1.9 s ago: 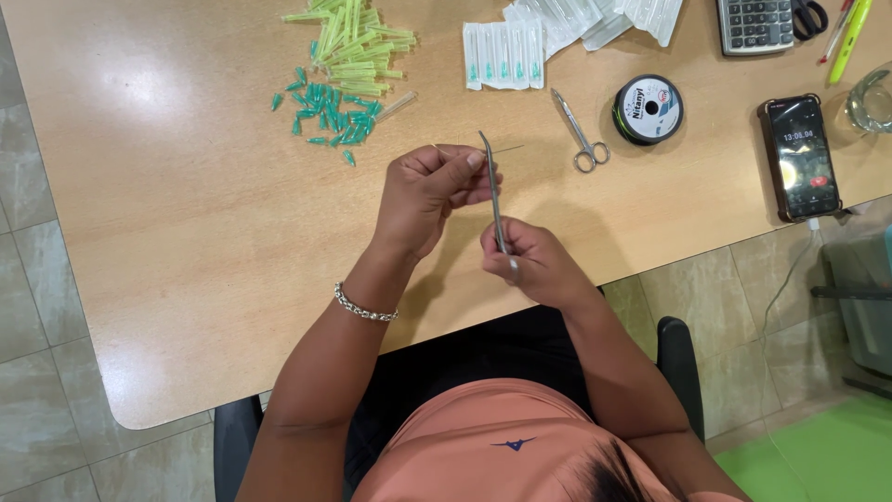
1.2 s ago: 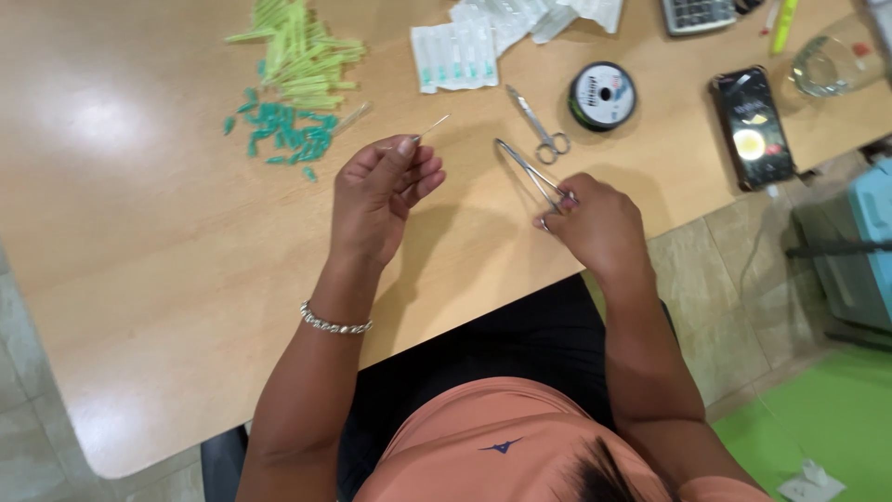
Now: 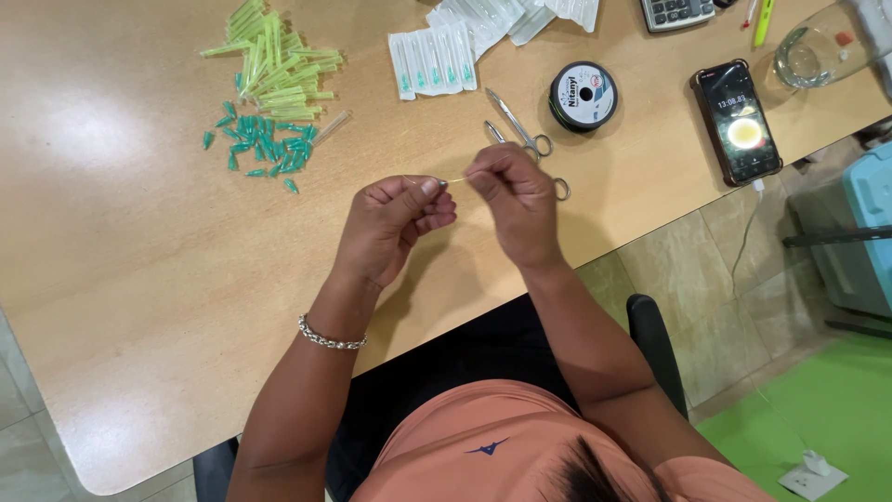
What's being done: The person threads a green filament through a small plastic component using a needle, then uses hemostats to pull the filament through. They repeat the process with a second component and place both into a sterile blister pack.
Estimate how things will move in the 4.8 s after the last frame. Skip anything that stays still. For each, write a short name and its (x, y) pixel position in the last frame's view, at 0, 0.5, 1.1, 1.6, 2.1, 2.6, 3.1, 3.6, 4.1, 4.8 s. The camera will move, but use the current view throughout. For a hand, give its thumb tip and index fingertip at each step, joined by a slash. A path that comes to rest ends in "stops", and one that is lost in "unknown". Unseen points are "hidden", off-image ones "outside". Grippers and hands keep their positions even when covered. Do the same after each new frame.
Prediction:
thin needle with green filament: (457, 179) hidden hidden hidden hidden (368, 138) (370, 146) (385, 153) stops
teal plastic needle hub: (440, 183) (257, 127) hidden hidden hidden hidden hidden hidden hidden hidden
left hand: (432, 184)/(440, 187) (241, 129)/(254, 120) (73, 205)/(38, 195) (271, 165)/(253, 149) (379, 175)/(387, 163) (364, 150)/(354, 147) (369, 159)/(352, 154) (376, 159)/(380, 159) (378, 165)/(380, 159) (384, 173)/(382, 166)
right hand: (470, 168)/(470, 171) (691, 138)/(725, 124) (708, 42)/(717, 47) (383, 105)/(395, 103) (397, 168)/(398, 160) (394, 136)/(380, 108) (377, 141)/(381, 108) (385, 142)/(393, 107) (377, 130)/(377, 115) (376, 136)/(378, 137)

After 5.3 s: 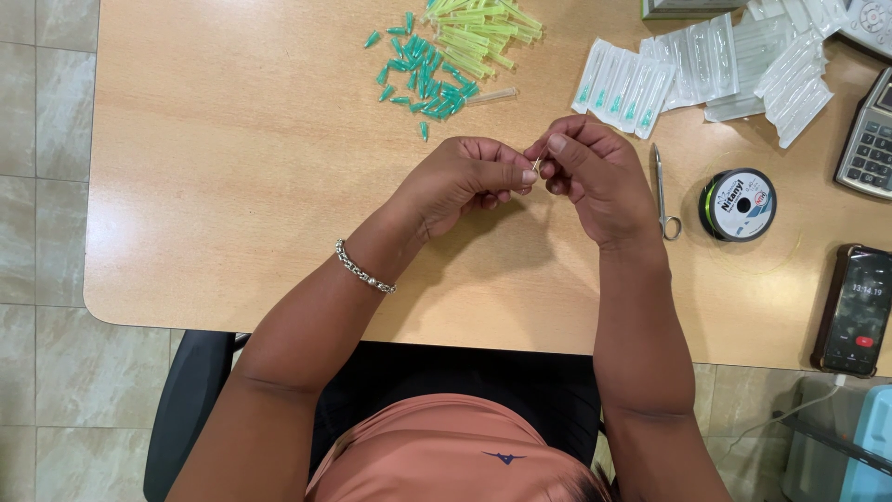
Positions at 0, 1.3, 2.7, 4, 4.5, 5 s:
curved steel hemostat forceps: hidden hidden hidden (642, 245) (658, 259) (564, 226)
thin needle with green filament: (537, 165) (539, 166) (540, 169) (526, 136) (529, 147) (520, 130)
left hand: (535, 181)/(530, 172) (537, 180)/(532, 173) (534, 180)/(531, 173) (520, 146)/(515, 143) (526, 151)/(521, 149) (520, 146)/(517, 141)
right hand: (549, 138)/(545, 141) (546, 143)/(547, 144) (554, 134)/(553, 140) (623, 289)/(653, 267) (636, 297)/(668, 285) (591, 303)/(531, 259)

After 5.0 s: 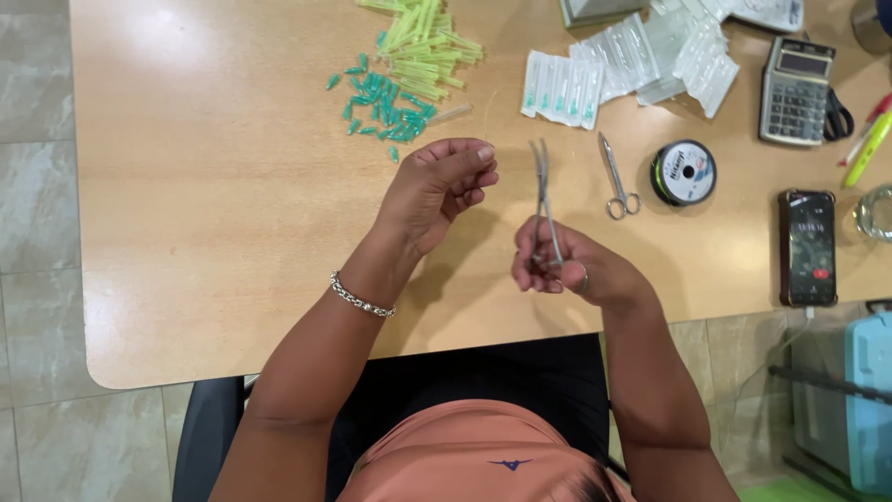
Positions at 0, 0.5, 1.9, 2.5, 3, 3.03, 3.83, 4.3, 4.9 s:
curved steel hemostat forceps: (545, 212) (514, 189) (518, 185) (519, 187) (521, 194) (519, 194) (521, 186) stops
thin needle with green filament: (488, 139) (502, 151) (505, 150) (506, 150) (501, 148) (498, 147) (510, 160) (504, 162) (502, 162)
left hand: (491, 152)/(487, 150) (500, 164)/(498, 157) (493, 163)/(499, 147) (492, 161)/(498, 148) (491, 155)/(495, 144) (490, 152)/(494, 143) (503, 165)/(507, 157) (497, 163)/(503, 152) (497, 163)/(502, 148)
right hand: (582, 278)/(519, 254) (574, 237)/(493, 231) (564, 229)/(510, 235) (527, 236)/(518, 244) (588, 237)/(504, 246) (587, 238)/(503, 247) (593, 221)/(511, 244) (582, 217)/(519, 244) (564, 223)/(522, 245)

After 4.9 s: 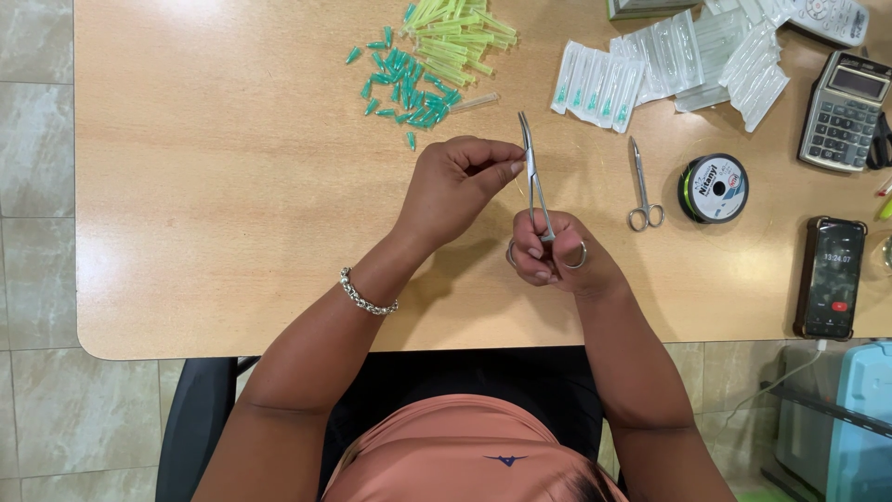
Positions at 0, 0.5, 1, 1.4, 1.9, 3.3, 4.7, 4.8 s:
curved steel hemostat forceps: (537, 191) (537, 191) (536, 192) (537, 191) (538, 191) (515, 263) (506, 250) (506, 250)
thin needle with green filament: (524, 165) (525, 163) (524, 163) (525, 163) (526, 162) (514, 145) (517, 154) (518, 153)
left hand: (518, 165)/(525, 150) (517, 164)/(526, 151) (516, 165)/(527, 149) (516, 166)/(526, 151) (516, 166)/(527, 148) (515, 155)/(515, 131) (503, 164)/(508, 164) (503, 164)/(505, 165)
right hand: (583, 237)/(534, 251) (595, 229)/(534, 253) (572, 236)/(536, 254) (591, 232)/(536, 253) (593, 230)/(535, 254) (542, 309)/(543, 245) (533, 139)/(529, 153) (536, 136)/(534, 151)

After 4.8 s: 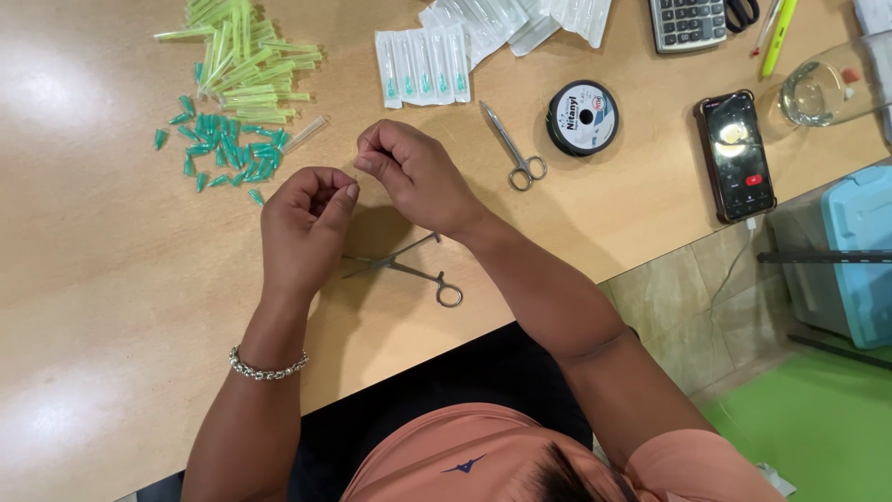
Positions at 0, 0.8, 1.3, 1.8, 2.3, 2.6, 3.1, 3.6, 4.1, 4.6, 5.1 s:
thin needle with green filament: (355, 172) (359, 182) (350, 174) (366, 185) (352, 181) (328, 173) (313, 164) (327, 172) (368, 181) (340, 165) (332, 168)
left hand: (350, 187)/(352, 186) (356, 192)/(358, 190) (343, 192)/(354, 186) (359, 202)/(368, 182) (348, 187)/(351, 161) (320, 179)/(321, 143) (317, 178)/(317, 142) (325, 183)/(328, 149) (366, 201)/(375, 183) (345, 178)/(345, 154) (343, 178)/(344, 157)
right hand: (361, 150)/(368, 164) (357, 161)/(361, 169) (353, 164)/(351, 164) (360, 171)/(362, 172) (356, 177)/(363, 187) (348, 189)/(355, 198) (342, 191)/(354, 199) (346, 187)/(357, 191) (362, 161)/(368, 165) (361, 157)/(359, 167) (359, 178)/(355, 194)

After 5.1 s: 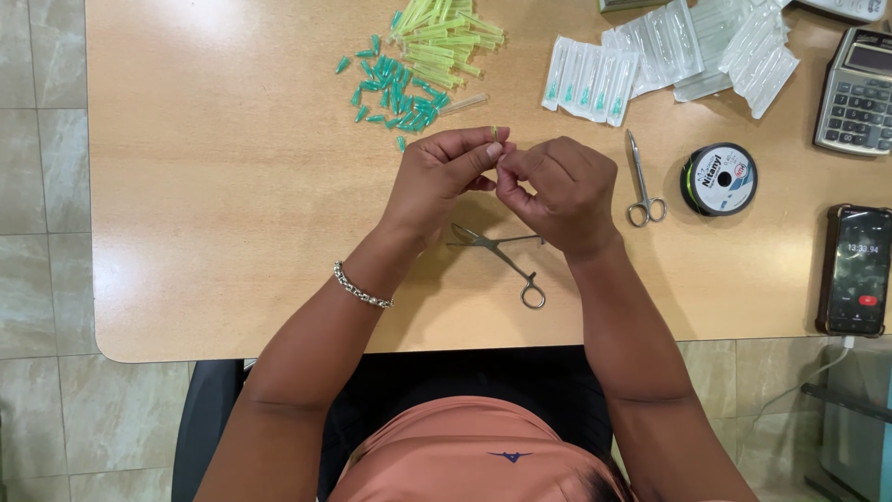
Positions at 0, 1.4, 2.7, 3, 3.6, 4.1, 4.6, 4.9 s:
thin needle with green filament: (495, 137) (509, 163) (513, 158) (514, 156) (499, 156) (493, 157) (505, 152) (540, 135)
left hand: (501, 150)/(505, 132) (509, 174)/(511, 157) (512, 164)/(512, 153) (506, 159)/(506, 153) (501, 165)/(506, 161) (485, 163)/(493, 160) (493, 146)/(495, 152) (454, 118)/(465, 113)
right hand: (515, 155)/(508, 168) (518, 154)/(521, 156) (520, 146)/(524, 153) (523, 146)/(525, 150) (489, 176)/(492, 142) (500, 159)/(493, 150) (520, 142)/(515, 148) (559, 125)/(551, 126)

